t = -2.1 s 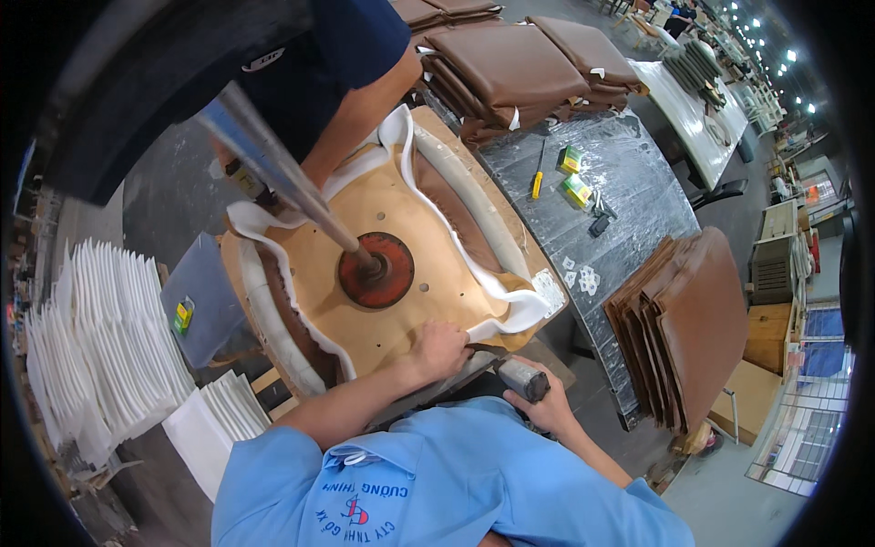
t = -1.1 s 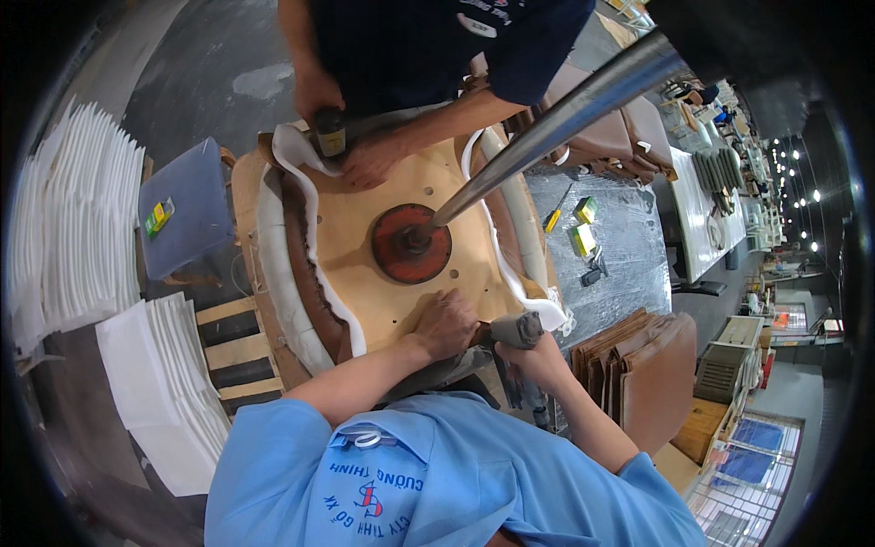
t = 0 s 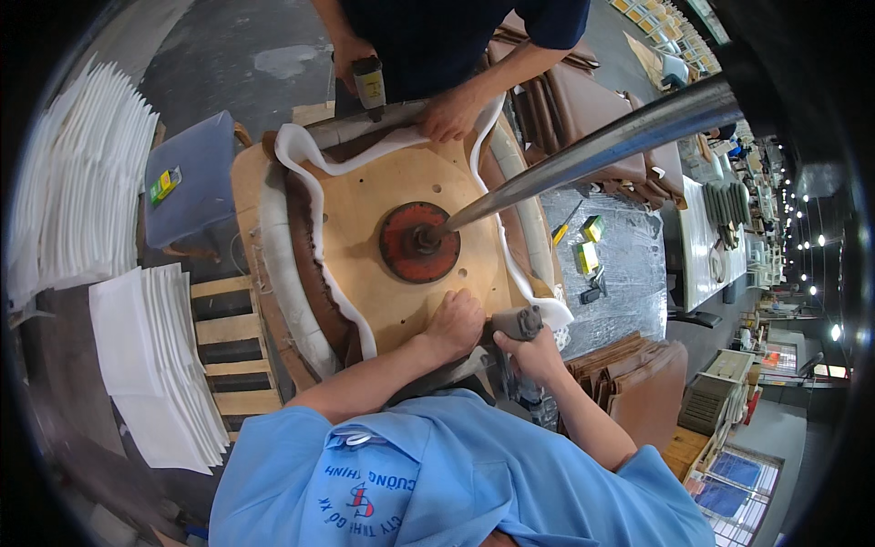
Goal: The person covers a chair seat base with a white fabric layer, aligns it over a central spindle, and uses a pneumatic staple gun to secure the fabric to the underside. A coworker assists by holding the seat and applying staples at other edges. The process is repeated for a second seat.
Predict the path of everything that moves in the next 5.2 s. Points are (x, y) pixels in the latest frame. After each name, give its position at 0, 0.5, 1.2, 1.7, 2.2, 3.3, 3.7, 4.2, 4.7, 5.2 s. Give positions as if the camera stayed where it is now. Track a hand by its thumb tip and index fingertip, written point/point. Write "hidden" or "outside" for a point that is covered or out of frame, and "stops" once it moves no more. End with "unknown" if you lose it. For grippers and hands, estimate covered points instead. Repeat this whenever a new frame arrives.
grey pneumatic staple gun: (517, 325) (514, 317) (468, 368) (460, 355) (464, 366) (518, 324) (519, 325) (515, 320) (507, 322) (503, 325)
left hand: (479, 321)/(474, 319) (424, 373)/(409, 355) (422, 350)/(416, 347) (425, 349)/(421, 347) (436, 328)/(431, 321) (479, 319)/(477, 309) (477, 322)/(476, 314) (475, 321)/(475, 312) (475, 319)/(470, 315) (467, 324)/(466, 314)
right hand: (496, 335)/(503, 337) (495, 329)/(503, 327) (447, 381)/(454, 369) (438, 365)/(446, 369) (444, 377)/(453, 362) (500, 337)/(507, 325) (501, 336)/(506, 328) (496, 333)/(503, 324) (488, 337)/(499, 321) (483, 342)/(491, 332)

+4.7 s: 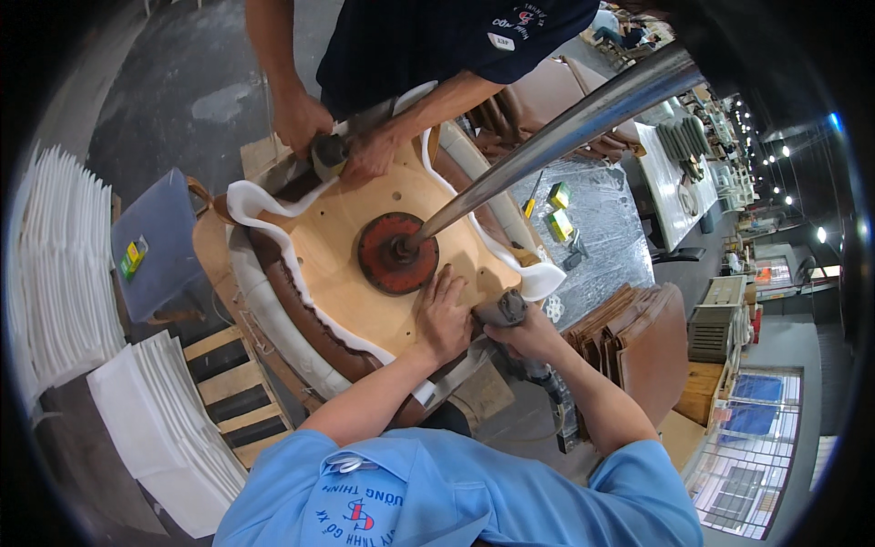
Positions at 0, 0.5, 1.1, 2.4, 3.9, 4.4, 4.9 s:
grey pneumatic staple gun: (502, 312) (498, 316) (491, 323) (477, 333) (534, 379) (565, 323) (551, 293)
plywood seat with brown leather cover: (392, 257) (393, 257) (393, 258) (390, 259) (397, 269) (440, 260) (422, 256)
left hand: (470, 316)/(464, 313) (464, 322)/(460, 313) (457, 329)/(454, 322) (445, 333)/(443, 327) (453, 447)/(459, 434) (451, 391)/(442, 372) (441, 382)/(425, 360)
right hand: (488, 331)/(494, 313) (483, 337)/(489, 325) (477, 343)/(484, 331) (464, 352)/(469, 336) (514, 381)/(522, 368) (553, 319)/(556, 322) (553, 285)/(553, 289)

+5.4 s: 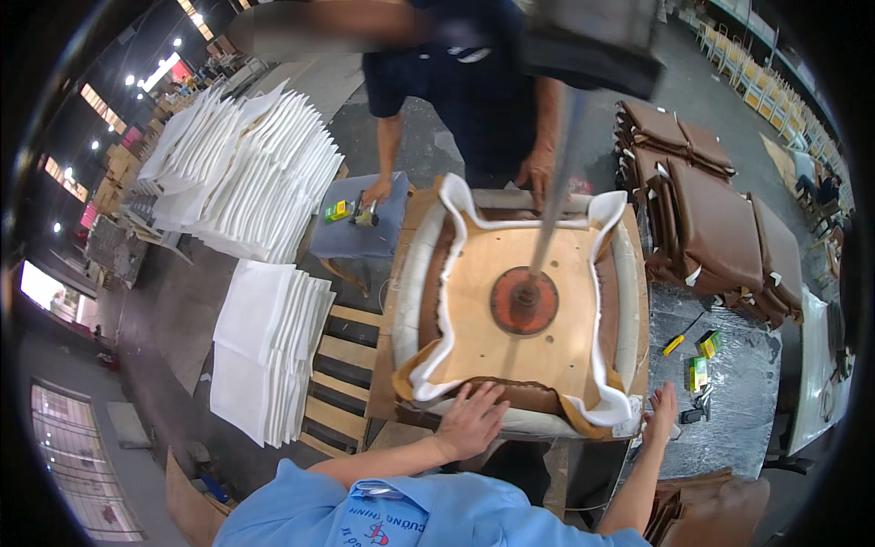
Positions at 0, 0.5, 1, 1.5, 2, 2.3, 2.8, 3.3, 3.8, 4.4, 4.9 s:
plywood seat with brown leather cover: (521, 308) (538, 302) (537, 301) (521, 300) (798, 258) stops
padded square seat mold: (520, 315) (525, 312) (524, 313) (517, 319) (542, 354) (526, 330) (527, 325) (531, 312) (524, 313) (517, 313) (513, 313)
brown leather sheet with tan backing: (718, 516) (718, 516) (718, 516) (718, 516) (718, 516) outside outside outside (703, 528) stops
left hand: (500, 424)/(507, 402) (486, 420)/(499, 396) (473, 416)/(486, 398) (466, 417)/(480, 410) (531, 445)/(540, 437) (557, 439)/(571, 409) (553, 432)/(561, 400) (547, 435)/(553, 402) (593, 426)/(582, 384) (544, 445)/(548, 405) (499, 442)/(507, 410)
right hand: (665, 382)/(662, 380) (639, 375)/(638, 374) (630, 391)/(631, 395) (622, 390)/(624, 393) (696, 497)/(693, 497) (716, 514)/(715, 521) (717, 518)/(716, 521) (726, 515)/(725, 516) unknown

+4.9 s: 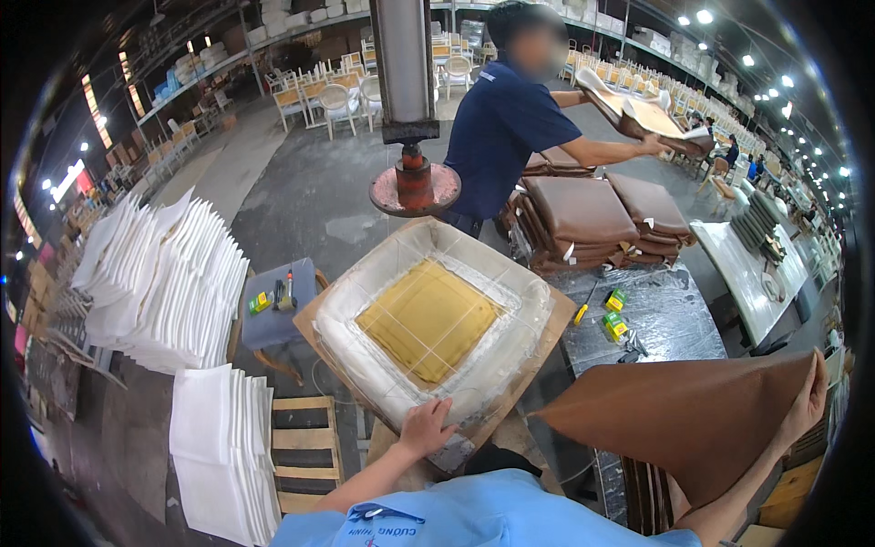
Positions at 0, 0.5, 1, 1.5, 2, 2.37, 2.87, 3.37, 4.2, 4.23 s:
padded square seat mold: (427, 321) (429, 321) (430, 323) (431, 320) (433, 439) stops
brown leather sheet with tan backing: (697, 417) (673, 416) (686, 423) (684, 401) (576, 299) (528, 330) (428, 344) (429, 302) (434, 337) (434, 336)
left hand: (459, 425)/(452, 396) (460, 429)/(455, 399) (450, 430)/(448, 402) (426, 431)/(423, 401) (537, 408)/(508, 353) (410, 360)/(412, 347) (297, 311)/(298, 299) (318, 237)/(314, 236) (344, 407)/(346, 404) (345, 407)/(347, 405)
right hand: (814, 367)/(817, 349) (788, 346)/(791, 335) (812, 346)/(816, 327) (806, 297)/(807, 275) (599, 164)/(600, 160) (634, 271)/(631, 245) (571, 268)/(570, 265) (477, 198)/(475, 190) (558, 353)/(557, 358) (558, 353)/(557, 359)

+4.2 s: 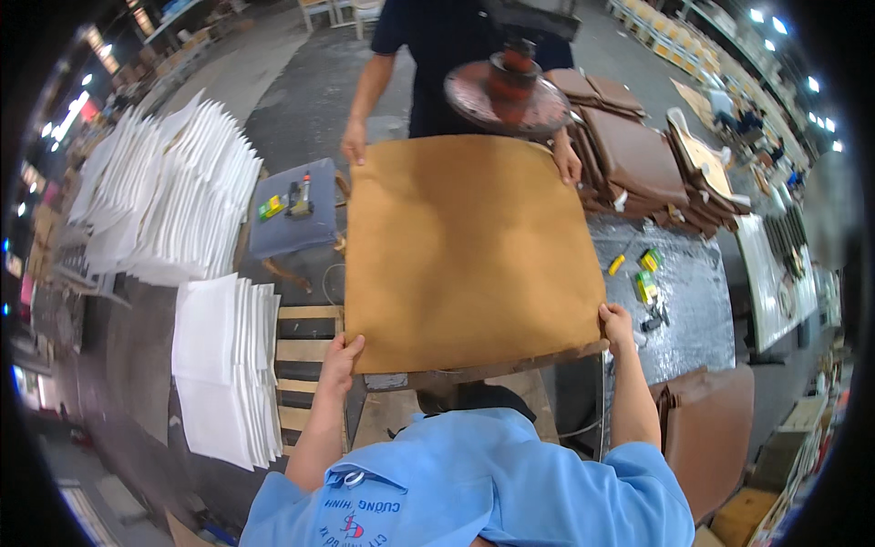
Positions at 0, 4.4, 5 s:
plywood seat board with white padding: hidden (190, 248) (214, 368)
left hand: (364, 331)/(365, 328) (161, 290)/(161, 278) (176, 382)/(184, 371)
right hand: (597, 301)/(595, 306) (449, 347)/(464, 355) (266, 283)/(272, 278)

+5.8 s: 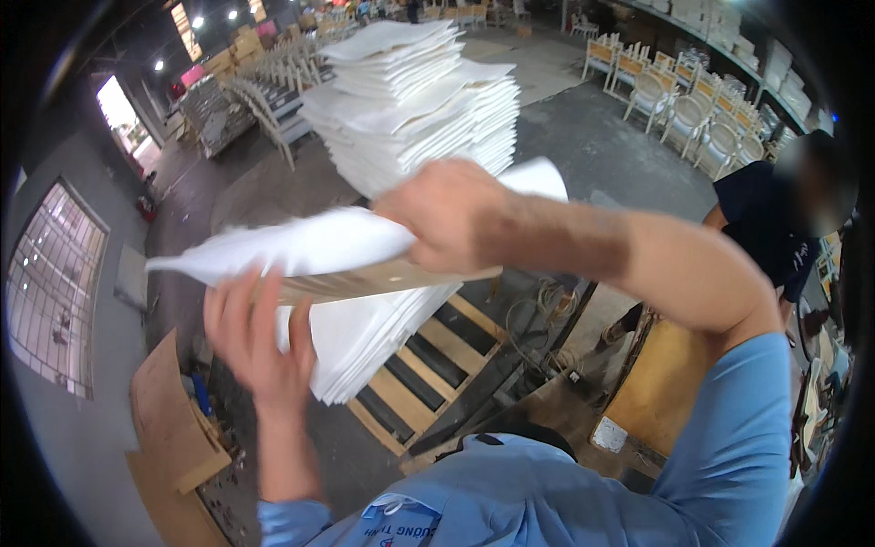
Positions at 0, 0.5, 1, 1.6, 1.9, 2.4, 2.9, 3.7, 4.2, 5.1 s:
plywood seat board with white padding: (355, 260) (385, 43) (653, 257) (713, 335) (725, 345) (730, 364) (717, 383) (701, 392) (702, 385) (691, 386)
left hand: (283, 310)/(279, 281) (481, 218)/(507, 218) (484, 337)/(511, 320) (597, 363)/(603, 362) (623, 357)/(626, 360) (652, 338)/(660, 345) (659, 367)/(664, 368) (643, 394)/(641, 376) (631, 394)/(623, 375) (646, 326)/(634, 323)

